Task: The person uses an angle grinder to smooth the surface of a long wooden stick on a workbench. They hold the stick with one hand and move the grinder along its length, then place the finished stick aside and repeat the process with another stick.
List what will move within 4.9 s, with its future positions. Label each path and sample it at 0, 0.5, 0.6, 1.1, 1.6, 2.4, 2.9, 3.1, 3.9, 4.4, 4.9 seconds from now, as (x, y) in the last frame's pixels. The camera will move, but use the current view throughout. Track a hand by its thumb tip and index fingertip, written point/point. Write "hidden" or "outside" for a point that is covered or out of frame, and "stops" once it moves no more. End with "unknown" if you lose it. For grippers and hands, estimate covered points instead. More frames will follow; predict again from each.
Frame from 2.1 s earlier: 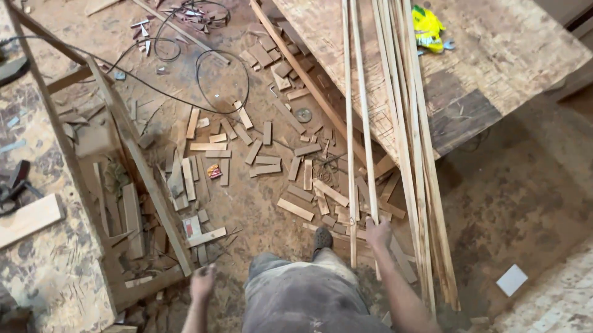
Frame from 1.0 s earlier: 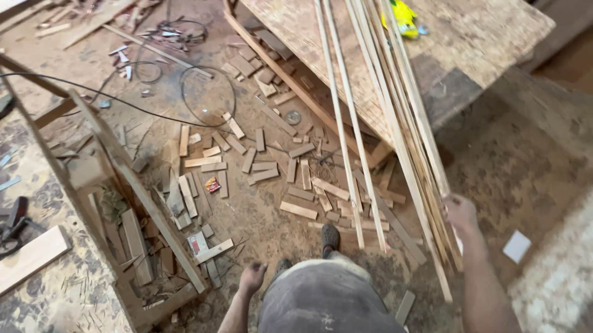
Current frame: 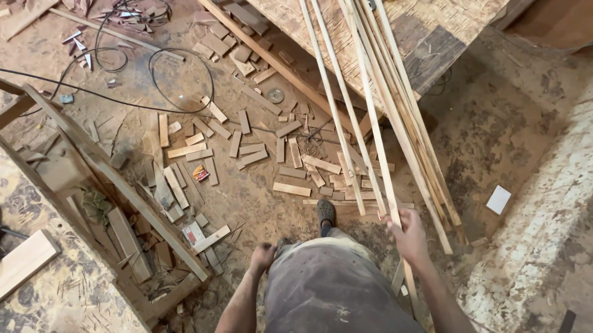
long thin wooden stick: (380, 148) (379, 159) (382, 167) (363, 175) (246, 244) outside (156, 328) (162, 323) outside outside (75, 325)
left hand: (282, 237)/(274, 239) (379, 164)/(391, 178) (383, 183)/(394, 200) (365, 217)/(382, 243) (260, 316)/(282, 308) outside outside outside outside outside outside
right hand: (391, 222)/(400, 213) (390, 287)/(403, 278) (386, 287)/(399, 279) (377, 301)/(389, 288) outside/(363, 313) outside/(282, 326) outside outside/(201, 328) outside outside outside

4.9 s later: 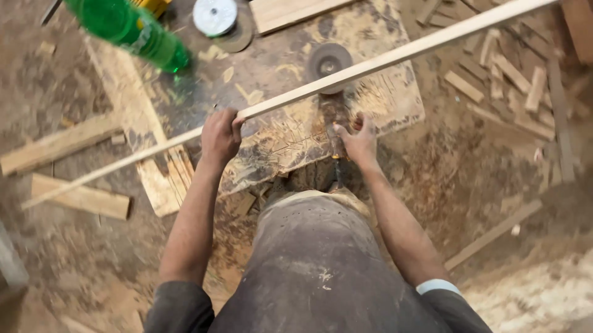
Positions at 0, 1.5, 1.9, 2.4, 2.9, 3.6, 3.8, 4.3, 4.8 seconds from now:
long thin wooden stick: (278, 102) (282, 139) (317, 116) (307, 116) (307, 116) (307, 116) (307, 116) (307, 116) (340, 109)
orange angle grinder: (333, 104) (461, 216) (523, 163) (560, 81) (546, 86) outside (592, 92) outside outside
left hand: (243, 117)/(238, 117) (332, 124)/(330, 114) (384, 101)/(381, 86) (483, 149)/(474, 116) (458, 160)/(475, 158) (454, 142)/(451, 130) (454, 137)/(452, 134) (456, 140)/(453, 140) (362, 104)/(347, 102)
right hand: (332, 122)/(358, 108) (466, 205)/(459, 198) (505, 159)/(497, 154) (515, 93)/(524, 78) (567, 101)/(507, 74) outside/(589, 66) (590, 93)/(580, 73) outside outside

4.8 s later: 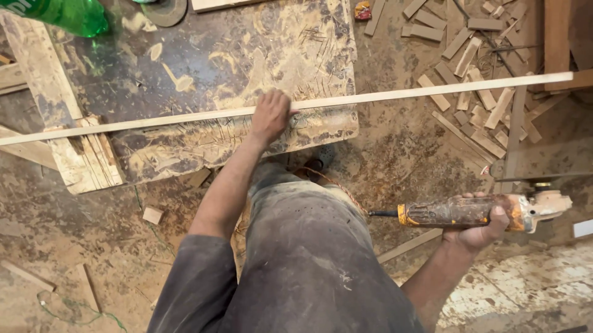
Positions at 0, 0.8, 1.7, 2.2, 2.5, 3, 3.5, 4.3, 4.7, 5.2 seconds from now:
long thin wooden stick: (283, 107) (211, 132) (217, 154) (224, 154) (219, 157) (228, 154) (228, 154) (224, 150) (222, 148) (211, 153)
orange angle grinder: (486, 211) (400, 238) (368, 147) (338, 150) (411, 130) (325, 156) (376, 135) (443, 137) (354, 162) (330, 156)
left hand: (301, 109)/(286, 104) (237, 131)/(228, 126) (191, 161)/(182, 162) (189, 161)/(179, 172) (190, 162)/(178, 173) (193, 159)/(187, 174) (193, 157)/(189, 176) (196, 154)/(190, 162) (206, 155)/(198, 142) (207, 158)/(195, 155)
right hand: (498, 208)/(503, 196) (406, 235)/(417, 221) (349, 149)/(368, 144) (328, 155)/(345, 149) (387, 131)/(404, 132) (315, 165)/(341, 153) (356, 140)/(375, 137) (430, 123)/(441, 125) (334, 166)/(353, 160) (316, 166)/(339, 158)

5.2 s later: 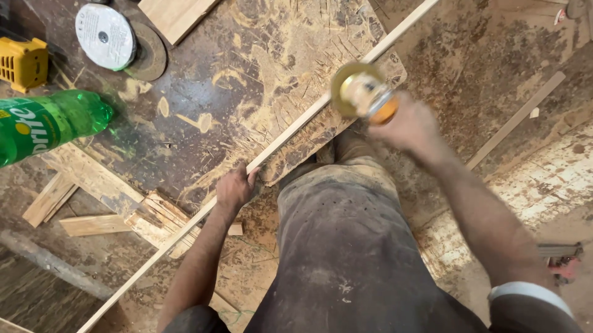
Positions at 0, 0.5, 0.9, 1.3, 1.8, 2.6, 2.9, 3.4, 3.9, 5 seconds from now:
long thin wooden stick: (257, 162) (239, 178) (232, 185) (235, 181) (240, 178) (272, 144) (268, 148) (252, 169) (244, 173) (262, 165)
orange angle grinder: (385, 111) (354, 124) (381, 104) (344, 138) (435, 68) (520, 4) (546, 47) (476, 139) (366, 134) (482, 53)
left hand: (258, 171)/(246, 173) (260, 165)/(250, 170) (262, 158)/(255, 169) (260, 156)/(253, 167) (263, 165)/(250, 173) (253, 171)/(241, 168) (262, 163)/(248, 160) (269, 161)/(262, 161) (261, 165)/(252, 171) (255, 177)/(247, 181)
right hand: (375, 130)/(395, 108) (347, 143)/(362, 121) (365, 126)/(384, 106) (336, 156)/(355, 130) (407, 82)/(428, 70) (489, 3)/outside (536, 32)/(559, 10) (458, 135)/(476, 115) (357, 151)/(376, 130) (452, 60)/(478, 53)

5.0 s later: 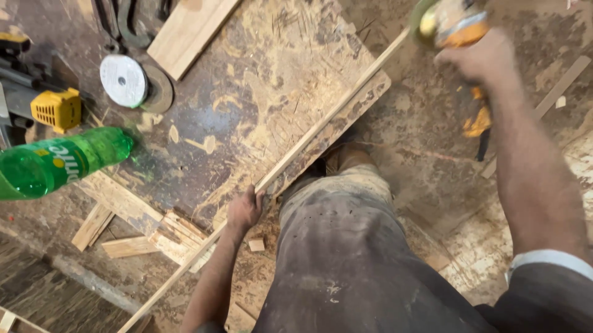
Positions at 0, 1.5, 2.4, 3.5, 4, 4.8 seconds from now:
long thin wooden stick: (269, 179) (280, 160) (262, 180) (261, 175) (275, 155) (245, 166)
orange angle grinder: (465, 51) (386, 109) (342, 146) (365, 121) (503, 50) (475, 164)
left hand: (263, 191)/(256, 195) (258, 192)/(255, 198) (259, 188)/(249, 194) (253, 184)/(248, 178) (259, 175)/(254, 175) (267, 142)/(256, 136)
right hand: (435, 61)/(462, 51) (378, 125)/(403, 101) (341, 161)/(362, 140) (358, 138)/(383, 117) (484, 32)/(495, 19) (475, 153)/(484, 141)

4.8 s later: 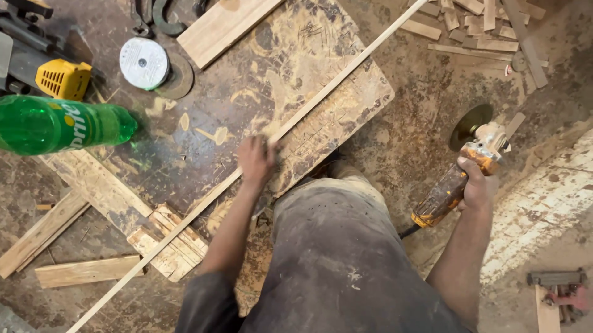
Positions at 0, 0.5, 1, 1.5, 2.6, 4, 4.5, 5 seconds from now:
long thin wooden stick: (250, 164) (231, 184) (240, 189) (243, 189) (256, 177) (245, 188) (244, 191) (257, 174)
orange angle grinder: (463, 171) (429, 153) (332, 145) (400, 73) (453, 53) (380, 108) (356, 118) (472, 42)
left hand: (275, 142)/(265, 135) (233, 186)/(224, 186) (243, 192)/(234, 192) (241, 197)/(232, 196) (235, 200)/(229, 196) (244, 194)/(235, 197) (242, 197)/(232, 200) (241, 198)/(230, 197)
right hand: (464, 161)/(469, 152) (418, 148)/(424, 136) (325, 161)/(340, 138) (380, 89)/(401, 72) (421, 41)/(435, 36) (369, 123)/(380, 105) (352, 136)/(366, 118) (451, 29)/(464, 19)

